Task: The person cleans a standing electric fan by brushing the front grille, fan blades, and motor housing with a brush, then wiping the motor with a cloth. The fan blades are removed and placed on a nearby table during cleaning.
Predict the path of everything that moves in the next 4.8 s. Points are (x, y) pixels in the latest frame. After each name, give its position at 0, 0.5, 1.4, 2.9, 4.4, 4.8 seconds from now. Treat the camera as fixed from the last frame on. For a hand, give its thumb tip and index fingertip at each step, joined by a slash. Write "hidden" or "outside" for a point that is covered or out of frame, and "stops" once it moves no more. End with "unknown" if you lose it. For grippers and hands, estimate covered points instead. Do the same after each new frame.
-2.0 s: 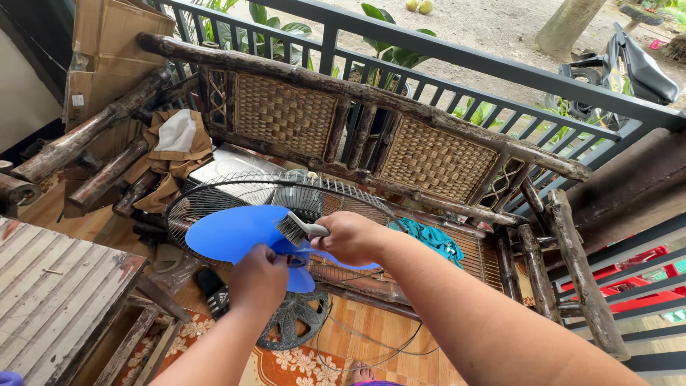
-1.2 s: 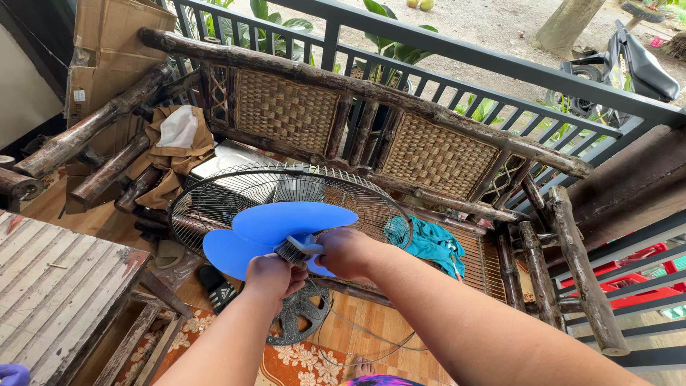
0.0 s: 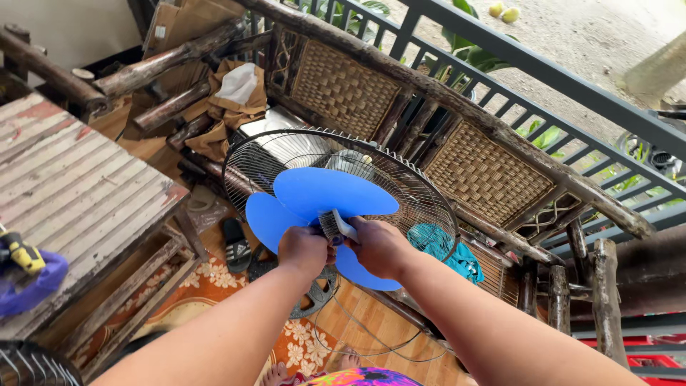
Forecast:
blue three-blade fan propeller: (319, 218) (323, 221) (321, 226) (323, 226) (316, 240) (323, 237)
grey-handled cleaning brush: (340, 227) (357, 218) (362, 248) (383, 237) (358, 179) (361, 172)
left hand: (328, 235)/(335, 243) (333, 235)/(339, 241) (294, 211)/(293, 200) (317, 236)/(285, 224) (344, 238)/(295, 250) (344, 234)/(329, 247)
right hand: (347, 242)/(351, 231) (357, 236)/(359, 235) (370, 268)/(377, 252) (378, 251)/(371, 220) (391, 190)/(384, 181) (396, 187)/(387, 177)

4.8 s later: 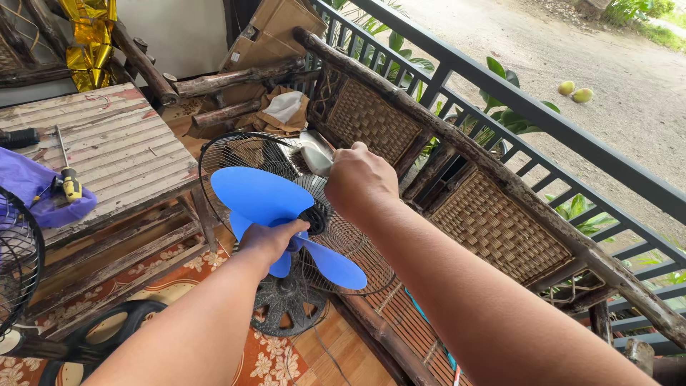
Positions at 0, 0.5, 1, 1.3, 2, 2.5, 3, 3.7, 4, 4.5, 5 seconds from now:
blue three-blade fan propeller: (281, 220) (246, 271) (243, 239) (212, 225) (178, 202) (91, 147) stops
grey-handled cleaning brush: (315, 161) (336, 135) (332, 147) (315, 144) (224, 128) (226, 109) (347, 120) (406, 168) (419, 128) (374, 157) (296, 151)
black wire rear fan grille: (311, 214) (311, 214) (311, 214) (311, 214) (311, 214) (311, 214) (306, 194) (317, 191) (321, 179) (313, 193) (313, 179)
standing fan body with motor and round base: (312, 204) (312, 204) (312, 204) (312, 204) (312, 204) (312, 204) (303, 183) (319, 180) (320, 174) (316, 185) (313, 159)
left hand: (306, 227)/(292, 238) (260, 257)/(259, 273) (253, 240)/(256, 231) (218, 218)/(227, 218) (147, 165)/(148, 176) (163, 151)/(163, 160) (218, 114)/(214, 124) (257, 109)/(229, 131) (274, 92)/(234, 124) (254, 117)/(230, 140) (309, 152)/(303, 164)
right hand: (343, 180)/(341, 172) (359, 157)/(351, 155) (324, 162)/(346, 156) (300, 158)/(306, 154) (212, 151)/(209, 145) (210, 131)/(204, 127) (320, 150)/(340, 144) (386, 174)/(401, 195) (401, 132)/(414, 160) (361, 164)/(373, 184) (293, 174)/(294, 174)

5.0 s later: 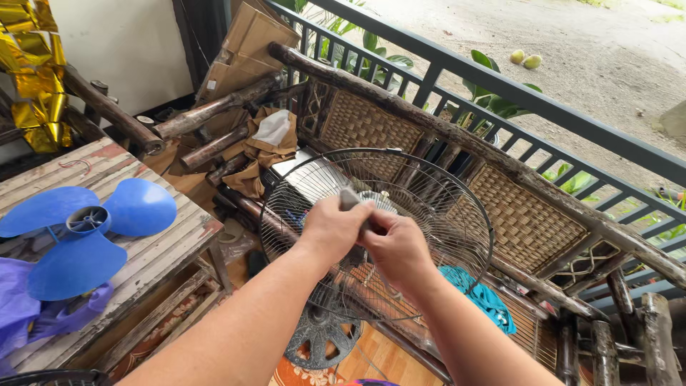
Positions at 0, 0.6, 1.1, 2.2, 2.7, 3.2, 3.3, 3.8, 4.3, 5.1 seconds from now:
grey-handled cleaning brush: (352, 204) (302, 176) (309, 182) (331, 236) (278, 299) (271, 311) (273, 311) (349, 236) (337, 235) (334, 237)
black wire rear fan grille: (377, 231) (379, 235) (379, 231) (408, 242) (413, 238) (416, 243) (416, 240) (417, 238) (409, 239) (406, 241)
black plastic lock nut: (367, 246) (371, 246) (369, 245) (382, 243) (382, 237) (380, 234) (380, 232) (388, 234) (377, 234) (375, 238)
standing fan body with motor and round base: (372, 209) (372, 223) (369, 220) (392, 234) (401, 235) stops
left hand: (370, 204)/(360, 215) (324, 179)/(308, 169) (321, 183)/(313, 183) (334, 253)/(335, 235) (352, 247)/(344, 240) (350, 250)/(346, 239) (350, 251)/(348, 242) (349, 245)/(346, 229) (338, 249)/(338, 235) (339, 246)/(337, 241)
right hand: (355, 229)/(350, 225) (371, 223)/(365, 255) (361, 232)/(366, 250) (375, 243)/(382, 252) (380, 251)/(398, 237) (386, 224)/(382, 239) (384, 223)/(380, 238) (391, 244)/(402, 217) (391, 226)/(382, 220) (380, 222)/(374, 229)

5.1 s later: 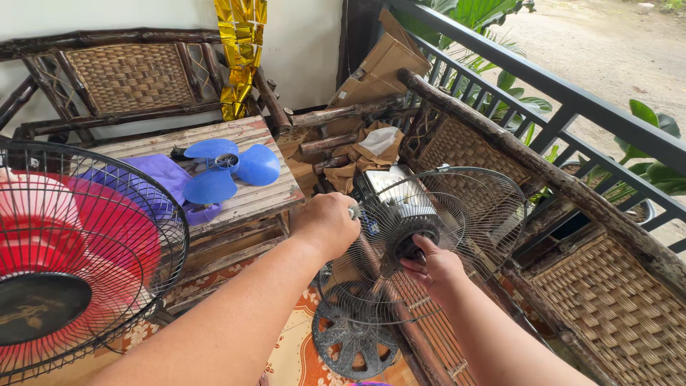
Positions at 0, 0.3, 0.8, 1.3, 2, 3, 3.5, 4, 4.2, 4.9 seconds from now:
left hand: (353, 221)/(356, 219) (360, 217)/(353, 218) stops
right hand: (420, 232)/(417, 240) (404, 251)/(429, 237) (414, 237)/(426, 243) (426, 237)/(424, 252) (421, 234)/(429, 245) (415, 241)/(426, 238) (411, 244)/(425, 242) (414, 243)/(428, 242) (431, 237)/(426, 246) (419, 240)/(412, 246)

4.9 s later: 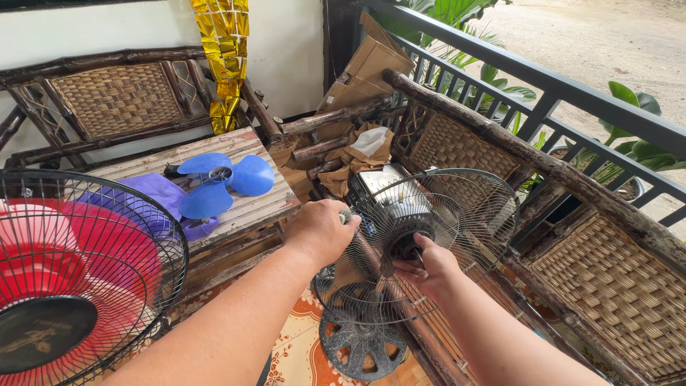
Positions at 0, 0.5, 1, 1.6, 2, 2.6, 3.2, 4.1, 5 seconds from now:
right hand: (415, 237)/(410, 243) (424, 238)/(411, 245) (429, 239)/(417, 250) (426, 235)/(414, 244) (410, 242)/(430, 240) (409, 243)/(429, 242) (410, 247)/(427, 244) (429, 237)/(417, 248) (406, 255)/(429, 245)

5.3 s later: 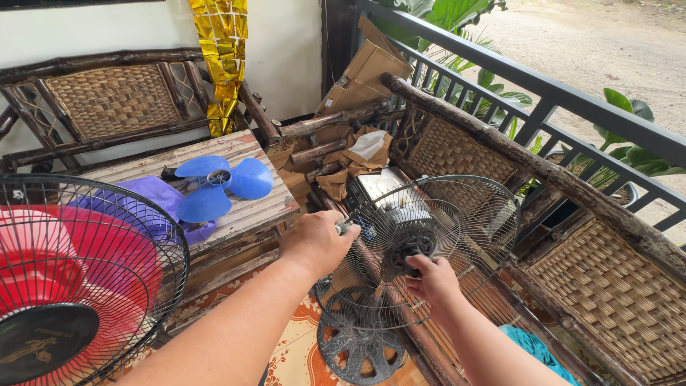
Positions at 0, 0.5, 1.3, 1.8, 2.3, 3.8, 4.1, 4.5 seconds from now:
grey-handled cleaning brush: (343, 226) (348, 228) (369, 231) (366, 295) (334, 233) (253, 191) (297, 174) (402, 168)
black wire rear fan grille: (414, 252) (417, 254) (471, 291) (536, 276) (433, 131) (181, 159) (187, 168) (187, 168)
black plastic lock nut: (414, 264) (427, 272) (518, 277) (542, 229) (422, 209) (226, 162) stops
left hand: (357, 227)/(342, 228) (355, 224)/(349, 227) (378, 230)/(374, 237) (403, 224)/(407, 237) (331, 165)/(334, 169) (235, 162)/(238, 166) (272, 137)/(276, 141) (407, 115)/(409, 131)
right hand: (411, 258)/(420, 258) (436, 261)/(426, 267) (535, 261)/(509, 268) (542, 230)/(534, 225) (444, 145)/(454, 133) (327, 188)/(333, 187) (342, 174)/(351, 173) (401, 190)/(396, 196)

